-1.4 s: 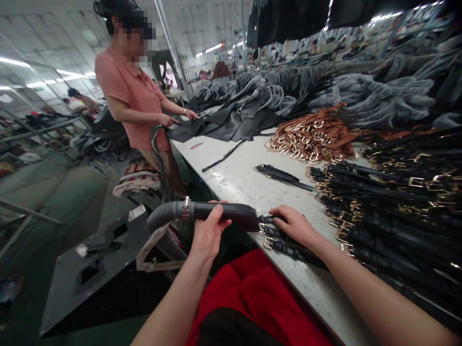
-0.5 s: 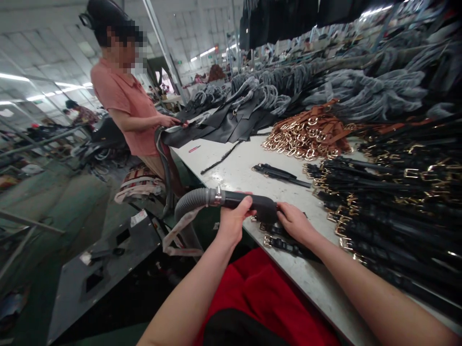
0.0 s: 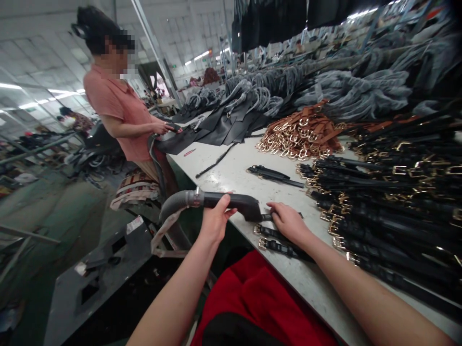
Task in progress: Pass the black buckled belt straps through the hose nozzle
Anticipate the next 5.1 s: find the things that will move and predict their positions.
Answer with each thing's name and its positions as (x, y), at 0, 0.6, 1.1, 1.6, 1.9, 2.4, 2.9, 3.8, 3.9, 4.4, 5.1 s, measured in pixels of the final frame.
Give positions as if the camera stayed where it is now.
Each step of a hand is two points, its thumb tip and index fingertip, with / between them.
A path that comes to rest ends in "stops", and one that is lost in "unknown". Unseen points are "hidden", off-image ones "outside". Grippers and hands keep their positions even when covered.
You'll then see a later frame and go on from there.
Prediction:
black hose nozzle with grey ribbed hose: (230, 203) (229, 210) (194, 220) (188, 221) (185, 227) (208, 202) (230, 187) (196, 213) (194, 219) (193, 233) (221, 210)
black strap with gold buckle: (267, 175) (267, 175) (267, 175) (260, 174) (262, 196) (257, 206) (263, 204) (258, 206) (258, 205) (262, 212) (265, 210)
left hand: (230, 197)/(226, 196) (222, 203)/(219, 202) (188, 213)/(186, 211) (183, 216)/(181, 214) (179, 221)/(178, 219) (207, 195)/(204, 194) (225, 184)/(222, 183) (190, 206)/(188, 204) (188, 213)/(186, 210) (185, 228)/(184, 223) (216, 208)/(213, 205)
right hand: (274, 213)/(267, 206) (276, 214)/(267, 214) (278, 197)/(273, 195) (272, 176)/(270, 175) (275, 195)/(272, 197) (259, 203)/(257, 204) (260, 203)/(260, 205) (257, 207)/(260, 206) (260, 207)/(260, 206) (257, 213)/(259, 211) (261, 212)/(257, 210)

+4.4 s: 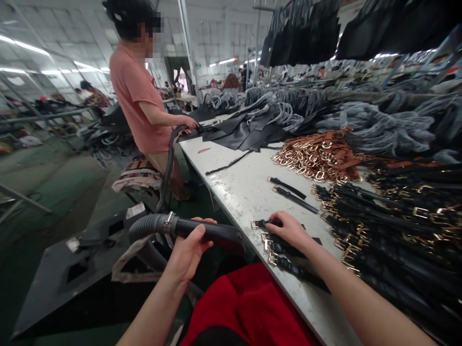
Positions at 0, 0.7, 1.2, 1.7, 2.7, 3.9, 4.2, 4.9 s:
black hose nozzle with grey ribbed hose: (209, 233) (242, 215) (235, 212) (214, 228) (207, 231) (242, 210) (261, 208) (248, 209)
black strap with gold buckle: (274, 225) (278, 224) (276, 224) (276, 225) (281, 225) stops
left hand: (204, 225)/(201, 219) (239, 211)/(234, 208) (231, 205)/(226, 203) (208, 221)/(203, 217) (201, 225)/(198, 220) (244, 205)/(238, 201) (273, 204)/(265, 199) (244, 202)/(238, 200)
right hand: (269, 225)/(270, 223) (274, 225)/(269, 222) (273, 224)/(269, 222) (265, 222)/(263, 219) (280, 223)/(277, 217) (282, 225)/(280, 222) (284, 224)/(281, 223) (285, 223)/(282, 222)

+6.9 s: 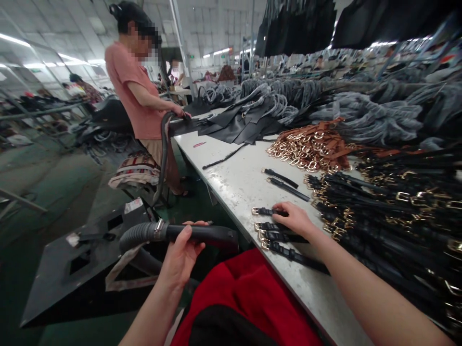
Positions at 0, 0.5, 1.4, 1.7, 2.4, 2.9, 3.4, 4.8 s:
black hose nozzle with grey ribbed hose: (202, 235) (188, 252) (191, 289) (194, 285) (218, 275) (236, 309) (282, 336) (252, 310)
black strap with gold buckle: (274, 212) (275, 204) (265, 308) (266, 315) outside outside outside outside
left hand: (192, 227)/(192, 224) (178, 244)/(179, 237) (173, 283)/(184, 265) (177, 278)/(188, 265) (212, 269)/(220, 260) (213, 289)/(223, 271) (264, 311)/(267, 288) (234, 290)/(240, 276)
right hand: (274, 215)/(273, 210) (277, 207)/(278, 208) (256, 314)/(249, 303) (252, 315)/(247, 301) outside/(273, 335) outside outside outside

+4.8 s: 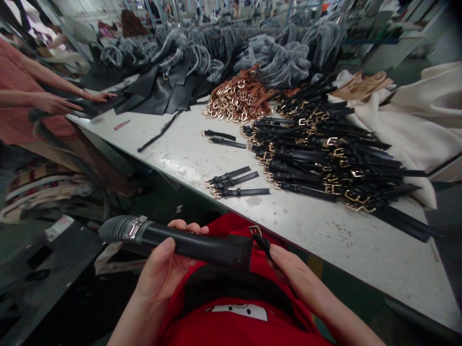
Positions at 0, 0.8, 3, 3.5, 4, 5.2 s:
black hose nozzle with grey ribbed hose: (196, 244) (169, 247) hidden hidden (155, 217) (193, 181)
black strap with gold buckle: (266, 247) (233, 189) hidden hidden hidden hidden
black strap with gold buckle: (227, 142) (227, 142) (227, 142) (221, 143) (222, 176) (234, 193)
left hand: (174, 237)/(182, 226) (142, 240)/(155, 231) unknown
right hand: (269, 247)/(250, 248) (242, 199)/(235, 171) (389, 128)/(375, 119) (225, 144)/(221, 138) (222, 174)/(220, 173) (235, 188)/(228, 186)

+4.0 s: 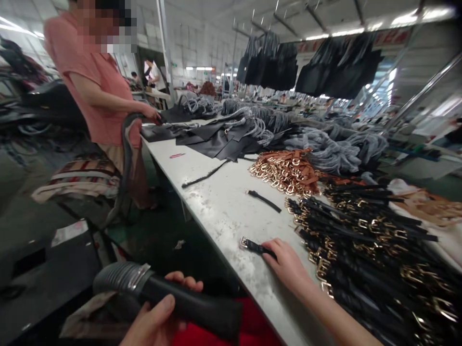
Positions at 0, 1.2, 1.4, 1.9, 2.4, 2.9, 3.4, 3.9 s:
black hose nozzle with grey ribbed hose: (191, 306) (261, 282) (223, 267) (217, 296) (257, 288) (250, 300) (279, 301) (232, 290)
black strap with gold buckle: (261, 250) (277, 286) (268, 284) (276, 306) (287, 298) stops
left hand: (171, 291)/(177, 276) (263, 271)/(251, 261) (220, 258)/(211, 248) (212, 285)/(205, 269) (245, 274)/(237, 266) (241, 292)/(230, 276) (297, 299)/(279, 282) (229, 277)/(219, 265)
right hand: (266, 252)/(262, 248) (284, 285)/(272, 275) (278, 286)/(271, 280) (284, 309)/(280, 300) (287, 304)/(282, 299) (290, 302)/(285, 300) (295, 300)/(285, 289) (298, 309)/(290, 298)

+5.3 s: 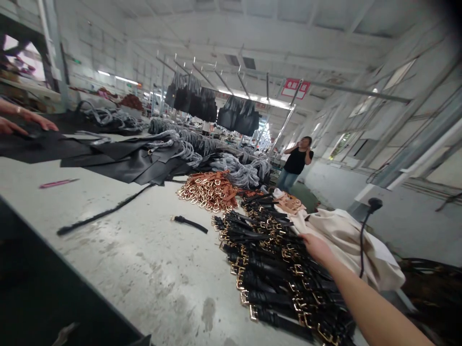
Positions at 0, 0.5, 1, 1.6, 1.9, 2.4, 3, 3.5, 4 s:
black hose nozzle with grey ribbed hose: hidden hidden outside outside (151, 345) (158, 338) (174, 324) (195, 332) (176, 340)
black strap with gold buckle: (191, 223) (191, 223) (200, 308) (205, 329) (207, 336) (209, 339) (208, 340) (212, 341) (209, 339)
right hand: (306, 236)/(299, 236) (205, 217)/(201, 212) (207, 300)/(200, 308) (198, 337)/(193, 326) outside/(197, 337) outside/(202, 340) (221, 337)/(210, 320) (222, 334)/(212, 317) (222, 337)/(210, 322)

